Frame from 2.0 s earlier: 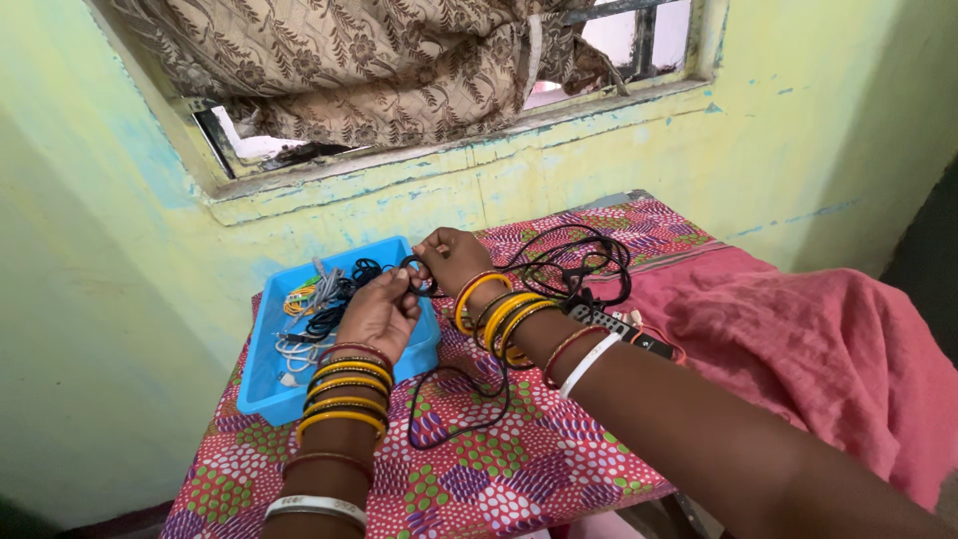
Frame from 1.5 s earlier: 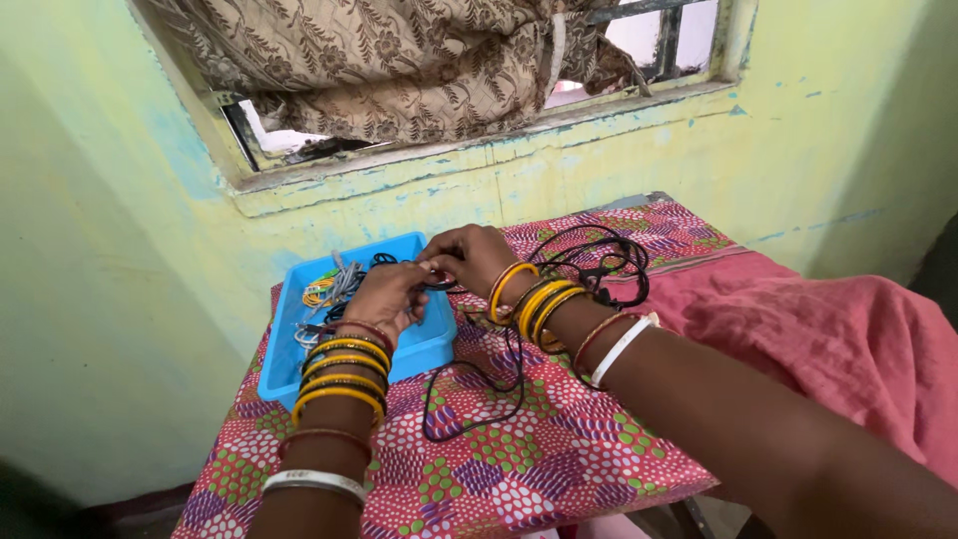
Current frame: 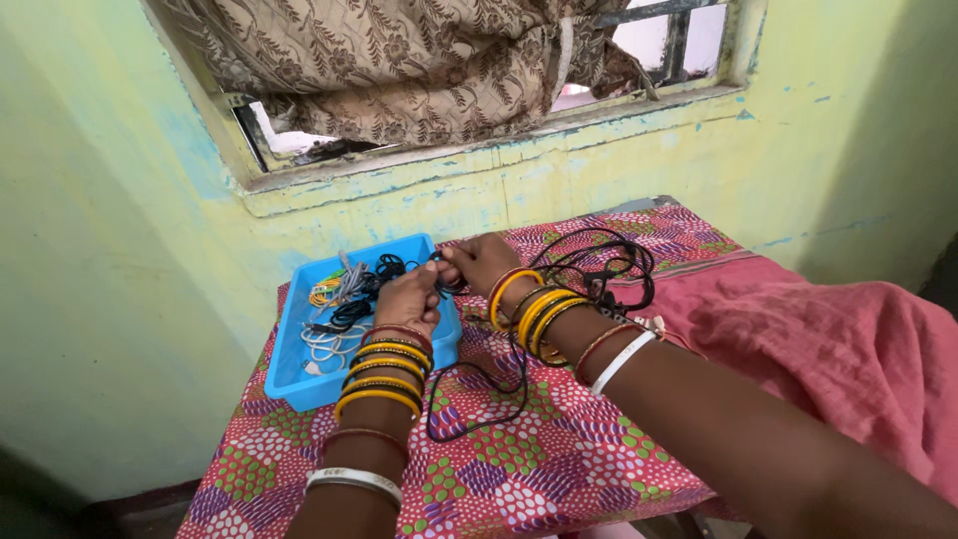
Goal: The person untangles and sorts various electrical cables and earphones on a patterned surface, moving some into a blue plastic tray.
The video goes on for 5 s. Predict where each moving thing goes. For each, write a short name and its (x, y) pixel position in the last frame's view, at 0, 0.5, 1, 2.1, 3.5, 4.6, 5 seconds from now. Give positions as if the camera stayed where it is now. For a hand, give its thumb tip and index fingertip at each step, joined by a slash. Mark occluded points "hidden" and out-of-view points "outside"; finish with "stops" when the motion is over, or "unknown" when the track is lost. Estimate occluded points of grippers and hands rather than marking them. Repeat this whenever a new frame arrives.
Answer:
black cable (first): (448, 274) (444, 256) (453, 242) (431, 236) (454, 262) (446, 235) (456, 244)
left hand: (434, 263)/(444, 266) (427, 239)/(438, 251) (436, 235)/(439, 235) (416, 235)/(425, 233) (442, 247)/(446, 266) (432, 232)/(445, 231) (445, 225)/(457, 240)
right hand: (446, 252)/(446, 263) (460, 246)/(458, 250) (454, 220)/(459, 231) (445, 233)/(445, 242) (452, 241)/(446, 245) (461, 231)/(449, 244) (470, 231)/(454, 222)

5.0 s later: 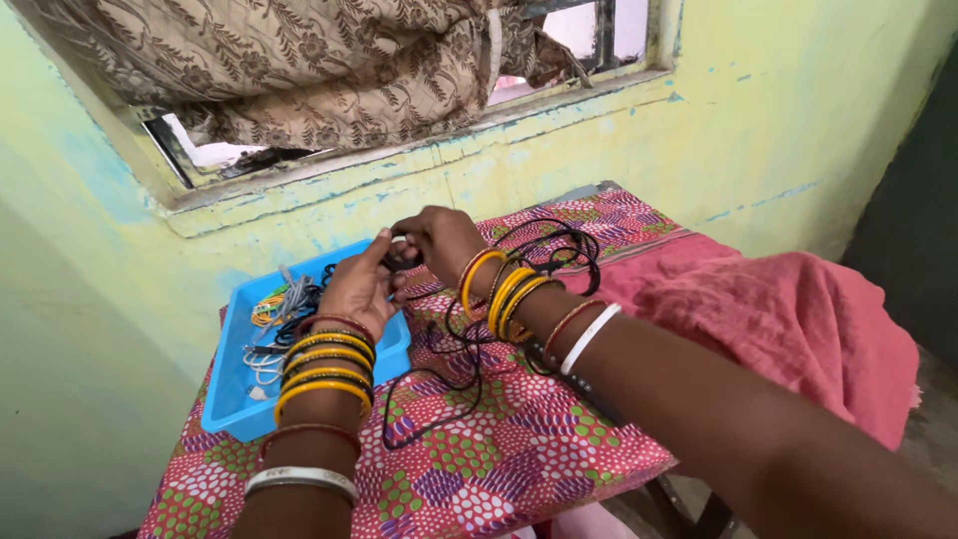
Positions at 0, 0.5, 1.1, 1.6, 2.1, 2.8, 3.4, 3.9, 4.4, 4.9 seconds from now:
black cable (first): (401, 252) (411, 237) (378, 280) (402, 291) (420, 285) (419, 298) (395, 277) (408, 280) (423, 309) (411, 304)
left hand: (388, 233)/(402, 247) (389, 225)/(400, 239) (369, 239)/(371, 242) (387, 265)/(395, 285) (398, 260)/(417, 283) (410, 281)/(423, 303) (375, 269)/(390, 279) (388, 278)/(402, 282) (412, 299)/(417, 312) (396, 295)/(404, 306)
right hand: (415, 237)/(398, 229) (436, 226)/(426, 234) (396, 327)/(387, 315) (395, 273)/(398, 272) (424, 261)/(422, 266) (425, 289)/(426, 287) (428, 284)/(433, 279) (425, 275)/(431, 273) (421, 287)/(413, 282) (432, 293)/(440, 290)

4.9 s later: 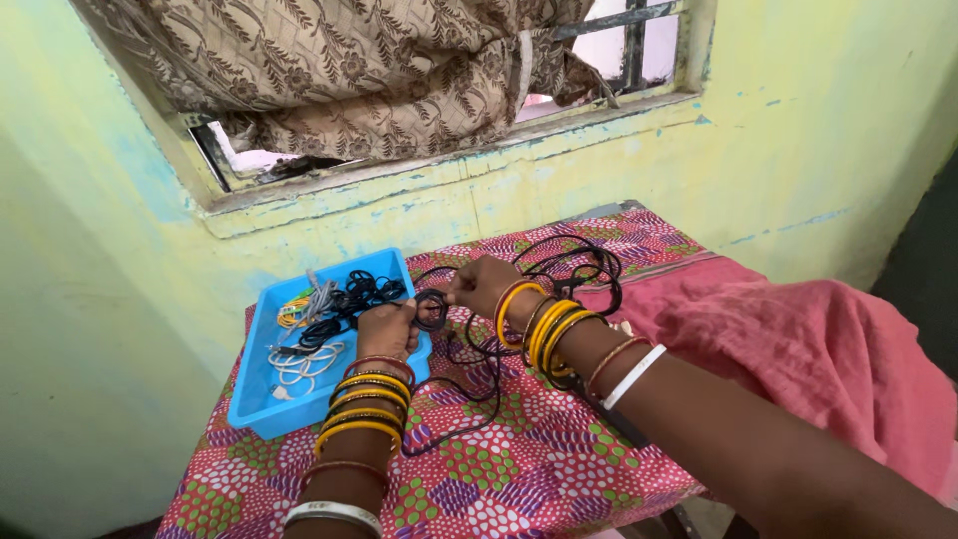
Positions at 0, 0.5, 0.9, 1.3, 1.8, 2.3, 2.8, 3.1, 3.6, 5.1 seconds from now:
black cable (first): (430, 310) (443, 312) (435, 306) (427, 300) (448, 318) (439, 324) (451, 320) (446, 308) (431, 309) (380, 324)
left hand: (414, 300)/(422, 312) (426, 304)/(432, 317) (427, 284)/(427, 310) (411, 285)/(413, 302) (426, 300)/(424, 322) (423, 307)/(433, 315) (441, 301)/(445, 316) (442, 293)/(441, 306) (421, 301)/(421, 309) (343, 346)/(337, 336)
right hand: (451, 300)/(459, 298) (446, 288)/(450, 286) (440, 297)/(445, 291) (446, 286)/(432, 294) (465, 299)/(469, 299) (439, 301)/(432, 299) (444, 305)/(443, 297) (444, 291)/(446, 284) (450, 281)/(436, 268) (392, 317)/(392, 312)

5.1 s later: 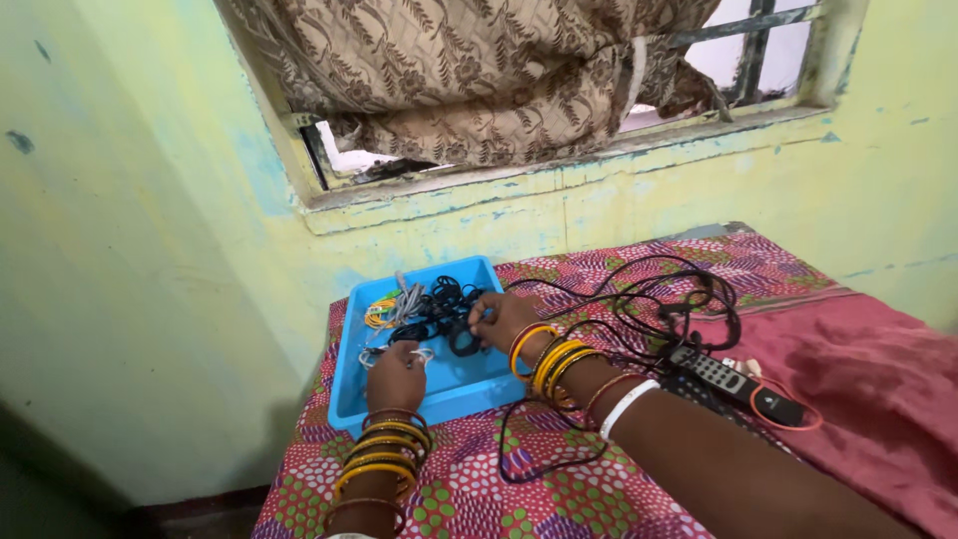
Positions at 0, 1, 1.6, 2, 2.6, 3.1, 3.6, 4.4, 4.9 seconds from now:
black cable (first): (465, 338) (437, 348) (466, 342) (466, 342) (466, 342) (466, 342) hidden hidden hidden
black cable (second): (551, 434) (551, 434) (551, 434) (551, 434) (604, 353) (580, 340) (563, 367) (536, 345) (492, 301)
left hand: (422, 355)/(417, 343) (449, 377)/(436, 378) (464, 347)/(459, 341) (609, 338)/(602, 335) (653, 379)/(631, 376) (561, 342)/(535, 295) (531, 285)/(532, 277) (490, 270)/(501, 285) (474, 248)/(469, 233)
right hand: (474, 330)/(474, 325) (451, 369)/(440, 358) (488, 325)/(482, 321) (623, 302)/(618, 300) (661, 353)/(670, 336) (592, 299)/(581, 289) (548, 279)/(551, 291) (498, 292)/(501, 282) (495, 307)/(505, 310)

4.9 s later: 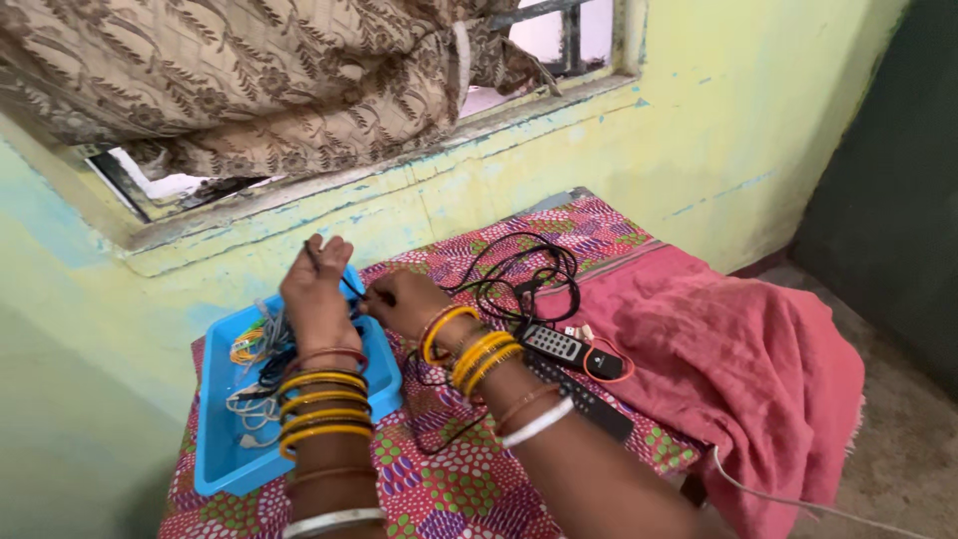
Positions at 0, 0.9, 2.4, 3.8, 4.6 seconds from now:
black cable (second): (359, 304) (402, 353) (379, 337) (374, 331) (380, 341)
left hand: (331, 251)/(325, 234) (383, 315)/(398, 340) (345, 320)/(365, 324) (341, 318)/(363, 326) (367, 320)/(380, 332)
right hand: (365, 308)/(378, 309) (387, 314)/(385, 309) (388, 316)/(385, 313) (381, 310)/(381, 309) (377, 322)/(375, 312)

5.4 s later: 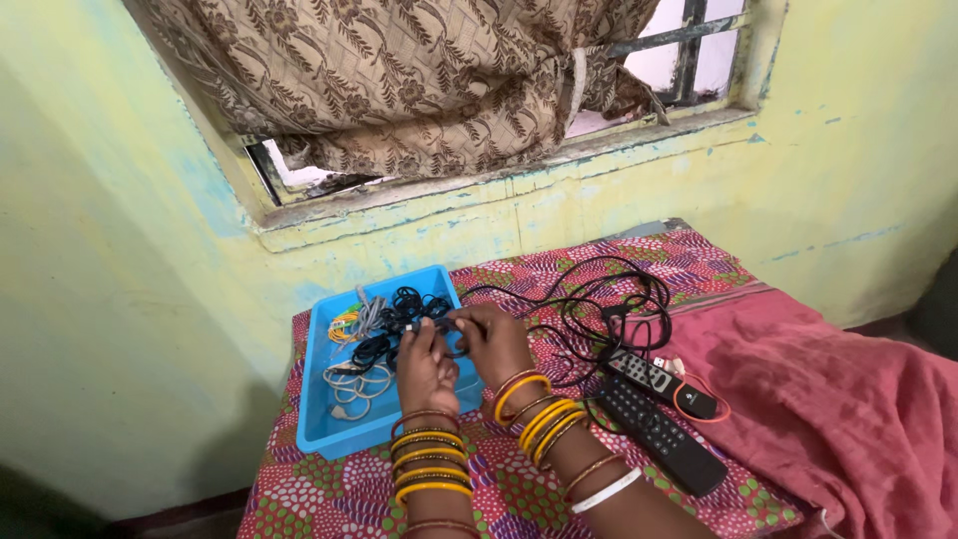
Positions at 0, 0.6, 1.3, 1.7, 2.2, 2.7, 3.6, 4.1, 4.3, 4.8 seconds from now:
black cable (second): (451, 337) (444, 298) (438, 283) (438, 267) (436, 271) (450, 289) (435, 292) (444, 312) (440, 311) (431, 286)
left hand: (426, 316)/(428, 331) (424, 287)/(440, 307) (423, 266)/(432, 280) (417, 247)/(426, 259) (411, 261)/(424, 274) (441, 263)/(445, 289) (403, 284)/(418, 292) (425, 298)/(438, 302) (423, 299)/(431, 306) (409, 270)/(418, 283)
right hand: (459, 324)/(454, 318) (442, 277)/(430, 274) (442, 260)/(446, 259) (441, 247)/(442, 262) (447, 265)/(451, 273) (450, 274)/(448, 262) (446, 287)/(453, 277) (444, 298)/(431, 297) (439, 293)/(429, 293) (435, 259)/(425, 261)

